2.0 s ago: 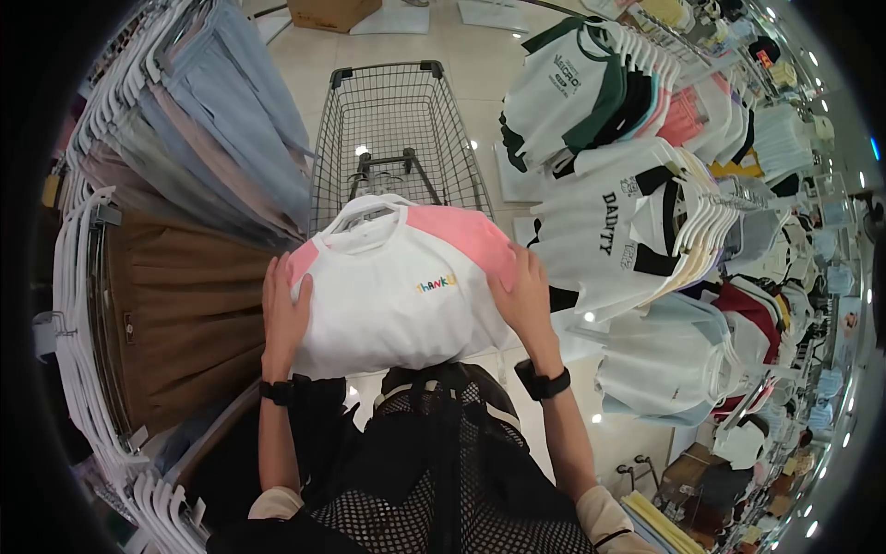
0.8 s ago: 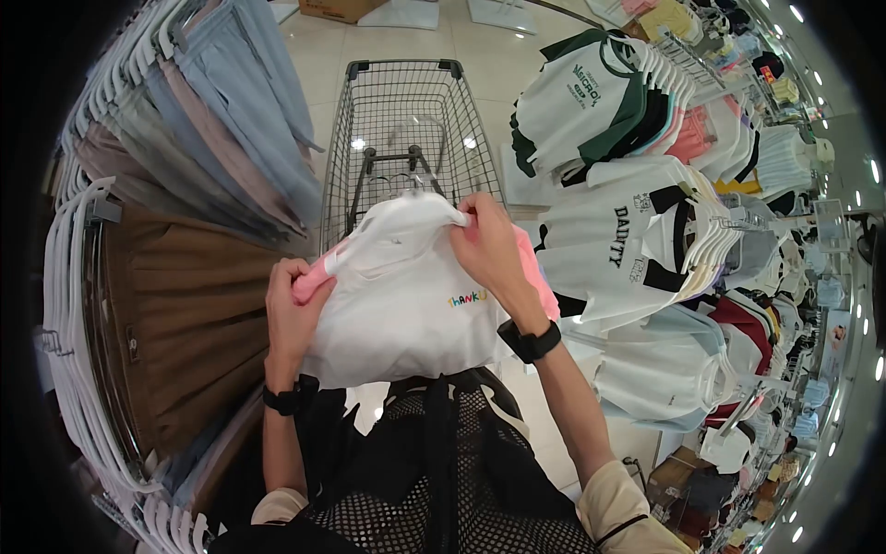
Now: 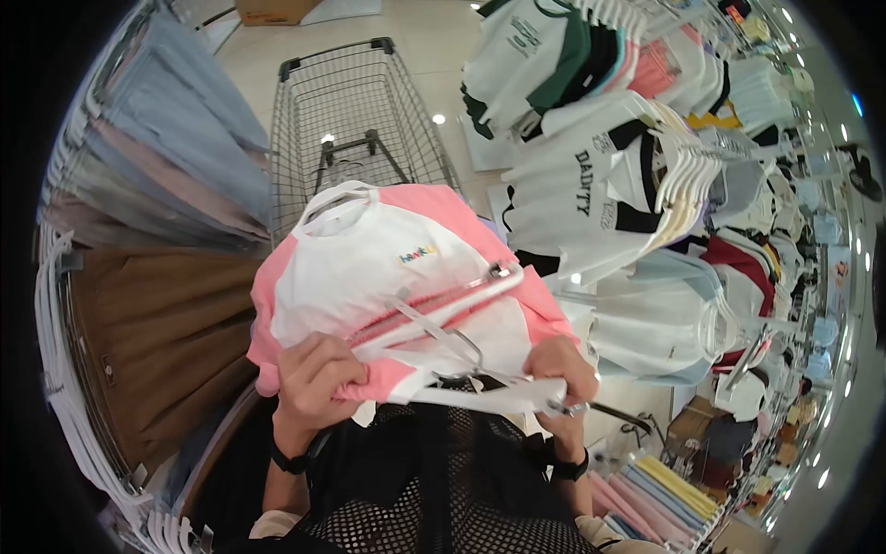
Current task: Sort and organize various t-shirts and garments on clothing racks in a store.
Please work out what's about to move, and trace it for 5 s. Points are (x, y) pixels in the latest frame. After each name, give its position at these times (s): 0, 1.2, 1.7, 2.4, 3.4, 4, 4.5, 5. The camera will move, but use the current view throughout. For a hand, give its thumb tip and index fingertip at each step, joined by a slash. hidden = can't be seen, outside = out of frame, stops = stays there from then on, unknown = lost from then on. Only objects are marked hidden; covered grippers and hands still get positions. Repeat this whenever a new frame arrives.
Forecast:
white t-shirt with pink sleeves on hanger: (450, 357) (660, 380) (674, 335) (666, 323) stops
white t-shirt with pink sleeves on hanger: (374, 263) (374, 263) (374, 263) (374, 263) (374, 263) (374, 263) (359, 281) (358, 283)
left hand: (368, 374)/(355, 374) (638, 399)/(648, 384) (640, 393)/(645, 382) (634, 391)/(637, 380) (329, 293)/(310, 267) (282, 278)/(262, 259) (270, 267)/(260, 256) (276, 278)/(268, 260)
right hand: (508, 381)/(534, 377) (694, 400)/(692, 406) (724, 354)/(722, 355) (723, 348)/(726, 346) (587, 324)/(589, 311) (402, 208)/(410, 179) (359, 205)/(376, 187) (331, 211)/(343, 188)

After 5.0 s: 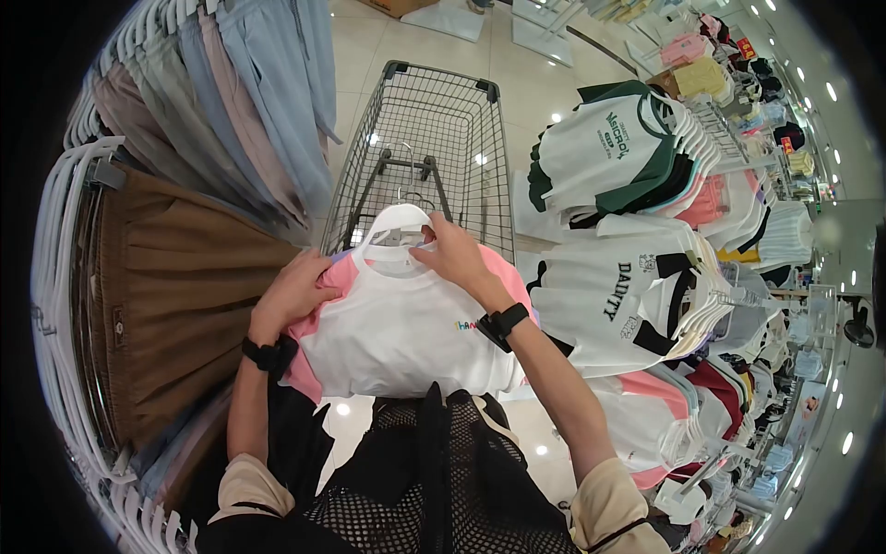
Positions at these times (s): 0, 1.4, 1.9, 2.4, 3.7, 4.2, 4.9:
white t-shirt with pink sleeves on hanger: (408, 325) (461, 435) (494, 470) (571, 487) (636, 429) (632, 431) (630, 425)
left hand: (336, 296)/(331, 273) (435, 412)/(472, 351) (544, 490)/(569, 478) (593, 532)/(595, 527) (625, 425)/(634, 416) (627, 420)/(630, 415) (601, 453)/(602, 441)
right hand: (412, 252)/(430, 234) (544, 442)/(576, 447) (573, 485)/(597, 487) (610, 529)/(613, 533) (675, 465)/(671, 466) stops

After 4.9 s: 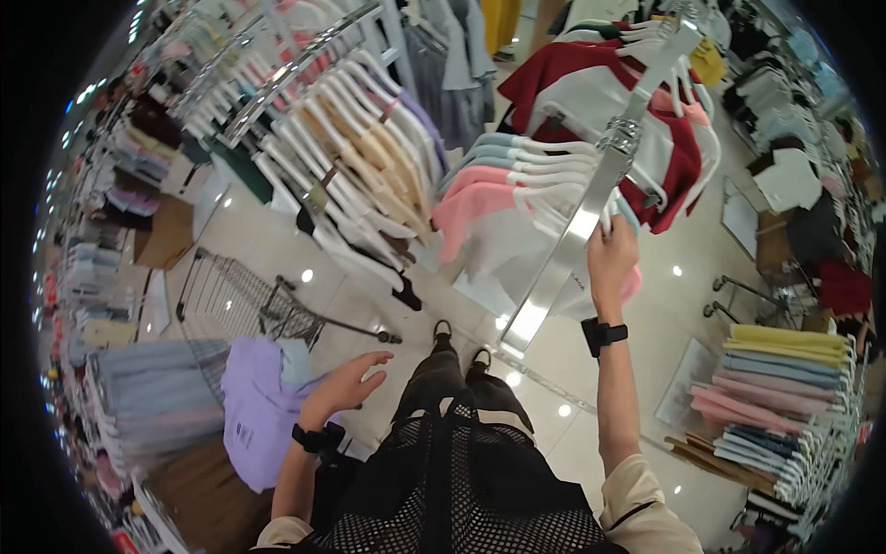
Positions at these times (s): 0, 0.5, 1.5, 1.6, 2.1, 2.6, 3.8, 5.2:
purple printed t-shirt on hanger: (263, 409) (263, 409) (263, 409) (263, 409) (270, 411) (247, 416) (257, 457) (438, 432)
left hand: (382, 375)/(387, 356) (310, 435)/(308, 419) (233, 447)/(225, 443) (232, 447)/(225, 443) (228, 450)/(224, 446) (227, 449)/(224, 444) (251, 475)/(244, 469) (397, 454)/(398, 439)
right hand: (598, 222)/(607, 226) (580, 281)/(608, 259) (248, 382)/(246, 368) (222, 384)/(219, 369) (231, 370)/(237, 354) (203, 372)/(208, 364) (187, 465)/(185, 458) (508, 441)/(527, 454)

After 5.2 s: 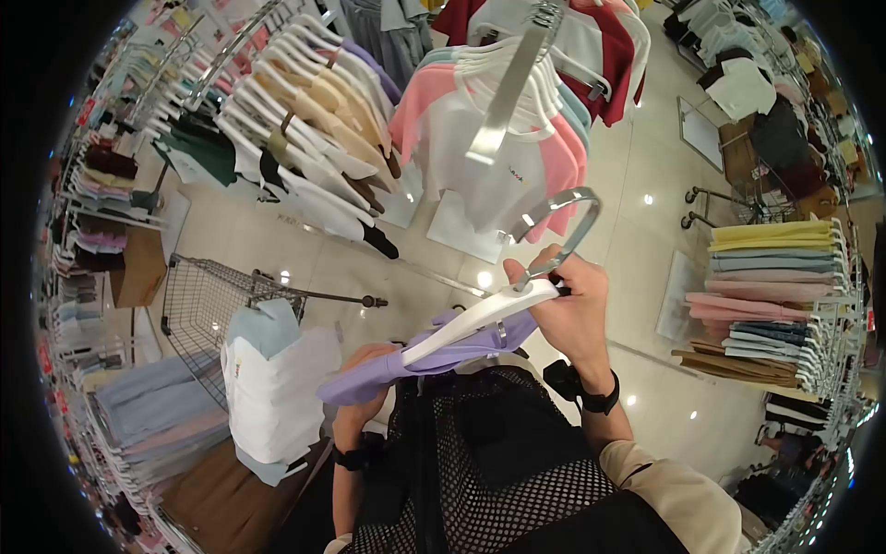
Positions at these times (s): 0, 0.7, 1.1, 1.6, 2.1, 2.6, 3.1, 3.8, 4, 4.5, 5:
purple printed t-shirt on hanger: (436, 349) (483, 222) (481, 164) stops
left hand: (395, 375)/(393, 355) (395, 347)/(383, 316) (395, 355)/(390, 332) (356, 371)/(350, 351) (259, 397)/(247, 381) (237, 433)/(227, 430) (229, 438)/(228, 436) (230, 433)/(229, 428) stops
right hand: (507, 281)/(532, 290) (531, 172)/(541, 174) (528, 105)/(533, 100) (540, 198)/(552, 177) (385, 269)/(379, 256) (237, 350)/(227, 333) (239, 321)/(240, 305) (253, 310)/(246, 311) (248, 306)/(239, 306) (262, 297)/(254, 292) (263, 294)/(259, 290)

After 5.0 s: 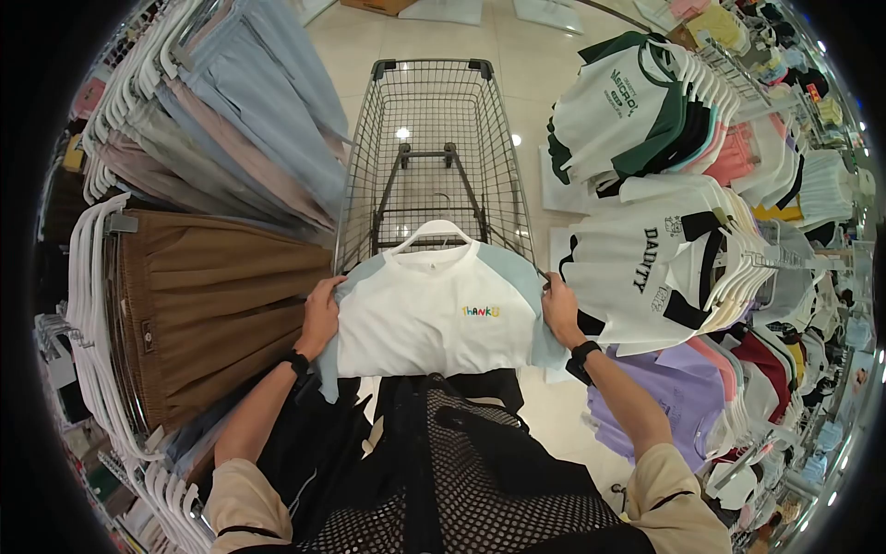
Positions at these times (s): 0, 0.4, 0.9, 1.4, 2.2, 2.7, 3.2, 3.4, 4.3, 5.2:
wire shopping cart: (435, 159) (435, 160) (442, 166) (441, 168) (442, 168) (444, 165) (449, 167) (449, 175) (452, 200) (450, 201)
left hand: (330, 294)/(343, 278) (334, 298)/(347, 281) (347, 316)/(358, 298) (353, 324)/(366, 304) (350, 326)/(366, 304) (348, 321)/(364, 301) (347, 312)/(363, 297) (347, 323)/(361, 309) (359, 368)/(371, 357) (359, 373)/(371, 360)
right hand: (551, 289)/(548, 275) (554, 288)/(551, 279) (563, 296)/(560, 286) (567, 298)/(564, 288) (564, 299)/(562, 291) (564, 299)/(561, 294) (562, 305)/(561, 302) (558, 316)/(560, 315) (558, 353)/(562, 354) (558, 354)/(562, 356)

